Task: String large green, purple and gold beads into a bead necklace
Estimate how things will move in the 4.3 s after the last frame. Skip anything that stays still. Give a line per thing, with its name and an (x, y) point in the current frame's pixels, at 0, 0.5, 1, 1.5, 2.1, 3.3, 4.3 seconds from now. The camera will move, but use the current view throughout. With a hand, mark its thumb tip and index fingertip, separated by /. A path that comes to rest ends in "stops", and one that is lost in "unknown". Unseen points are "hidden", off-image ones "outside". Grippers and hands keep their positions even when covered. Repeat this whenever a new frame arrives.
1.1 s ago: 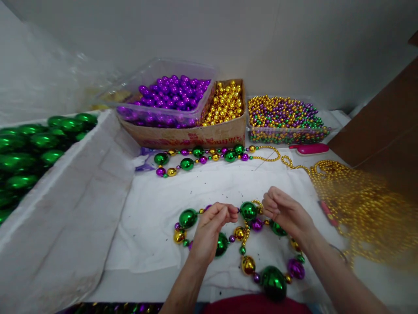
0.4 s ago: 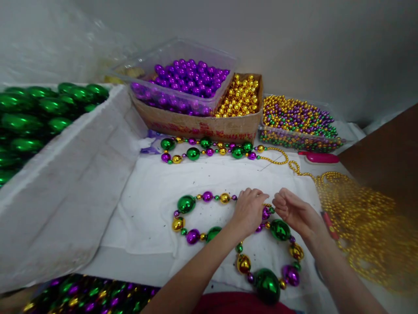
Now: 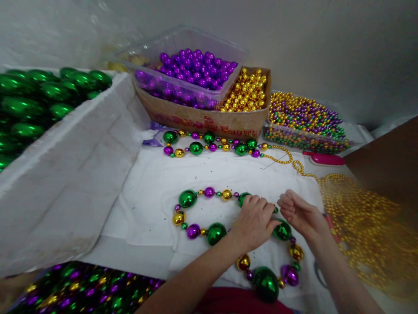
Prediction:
large green, purple and gold bead necklace: (236, 237) (236, 237) (237, 234) (235, 237) (233, 238) (240, 241) (254, 231)
left hand: (280, 222)/(272, 216) (271, 214)/(267, 221) (279, 219)/(271, 220) (274, 218)/(268, 216) (265, 214)/(271, 201) (256, 209)/(260, 222) (245, 202)/(245, 215)
right hand: (290, 197)/(296, 203) (291, 199)/(298, 205) (289, 200)/(297, 204) (283, 195)/(291, 196) (282, 195)/(287, 194) (285, 201)/(293, 207) (279, 215)/(282, 226)

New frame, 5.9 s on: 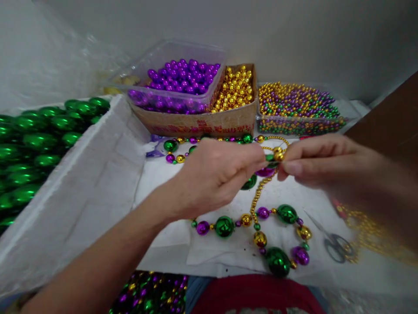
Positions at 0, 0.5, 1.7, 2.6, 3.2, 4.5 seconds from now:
large green, purple and gold bead necklace: (252, 218) (269, 190) (271, 198) (256, 206) (235, 197) (255, 197)
left hand: (261, 176)/(261, 185) (253, 107)/(242, 117) unknown
right hand: (279, 172)/(281, 181) (303, 106)/(291, 125) (255, 139)/(258, 148) (288, 226)/(293, 216) (265, 201)/(269, 203) (291, 144)/(280, 151)

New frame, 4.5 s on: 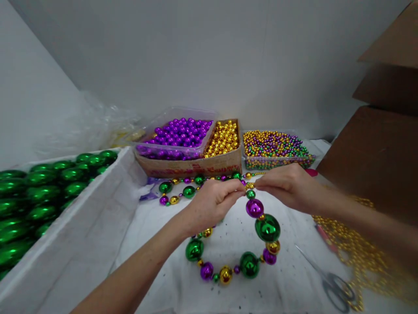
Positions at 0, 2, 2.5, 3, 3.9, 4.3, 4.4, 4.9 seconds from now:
large green, purple and gold bead necklace: (238, 234) (238, 248) (236, 264) (239, 265) (241, 243) (239, 245) stops
left hand: (243, 191)/(244, 198) (276, 266)/(279, 274) (276, 306)/(281, 306) outside (270, 295)/(273, 306) (267, 288)/(269, 297) (266, 288)/(268, 296) (258, 289)/(276, 276)
right hand: (261, 187)/(256, 192) (298, 279)/(296, 284) (294, 298)/(294, 306) outside (290, 310)/outside (286, 287)/(280, 292) (285, 286)/(274, 287) (277, 285)/(273, 291)

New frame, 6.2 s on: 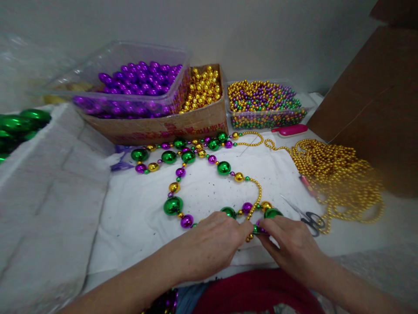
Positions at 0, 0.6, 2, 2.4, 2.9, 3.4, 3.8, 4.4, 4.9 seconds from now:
large green, purple and gold bead necklace: (222, 202) (223, 202) (220, 205) (218, 204) (216, 204) (212, 204) (212, 200) (213, 200) (212, 192)
right hand: (262, 234)/(261, 237) (258, 234)/(261, 233) (267, 238)/(268, 243) (265, 239)/(260, 239) (265, 242)/(267, 238) (262, 237)/(262, 227) (268, 223)/(265, 220) (267, 228)/(261, 223) (270, 209)/(266, 206)

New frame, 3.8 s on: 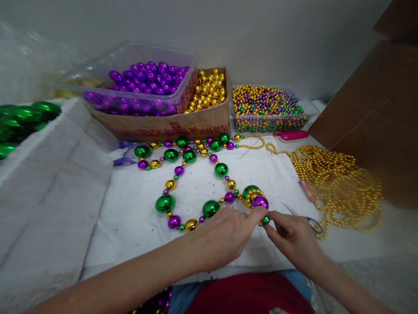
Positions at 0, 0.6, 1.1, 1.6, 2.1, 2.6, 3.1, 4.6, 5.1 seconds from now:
large green, purple and gold bead necklace: (212, 199) (213, 199) (212, 191) (209, 186) (219, 195) (222, 201) (221, 201) (216, 212) (214, 211)
left hand: (248, 229)/(264, 217) (240, 229)/(251, 232) (257, 208)/(263, 218) (256, 190)/(262, 189) (239, 218)/(233, 223) (246, 254)/(240, 253) (244, 268)/(241, 266) (218, 257)/(218, 267) (213, 260)/(209, 277)
right hand: (266, 225)/(263, 222) (265, 229)/(259, 225) (268, 211)/(265, 207) (265, 181)/(264, 187) (250, 225)/(238, 212) (241, 245)/(227, 232) (242, 257)/(232, 233) (234, 249)/(232, 263) (240, 217)/(243, 235)

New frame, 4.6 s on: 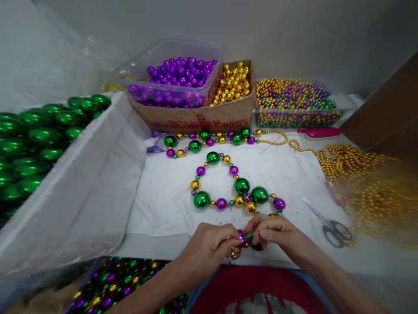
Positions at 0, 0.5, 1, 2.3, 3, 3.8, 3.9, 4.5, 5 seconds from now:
large green, purple and gold bead necklace: (239, 199) (236, 198) (239, 197) (244, 196) (243, 187) (243, 188) (244, 190) (244, 190) (245, 186)
left hand: (241, 239)/(240, 249) (235, 241)/(231, 257) (249, 248)/(246, 262) (263, 220)/(261, 231) (250, 194)/(247, 201) (259, 216)/(254, 229) (258, 216)/(253, 229) (261, 210)/(257, 221) (267, 196)/(264, 203)
right hand: (257, 234)/(255, 246) (263, 206)/(266, 224) (263, 233)/(272, 251) (297, 231)/(303, 252) (259, 232)/(260, 240) (282, 225)/(285, 243) (284, 224)/(288, 243) (288, 224)/(292, 240) (297, 218)/(301, 234)

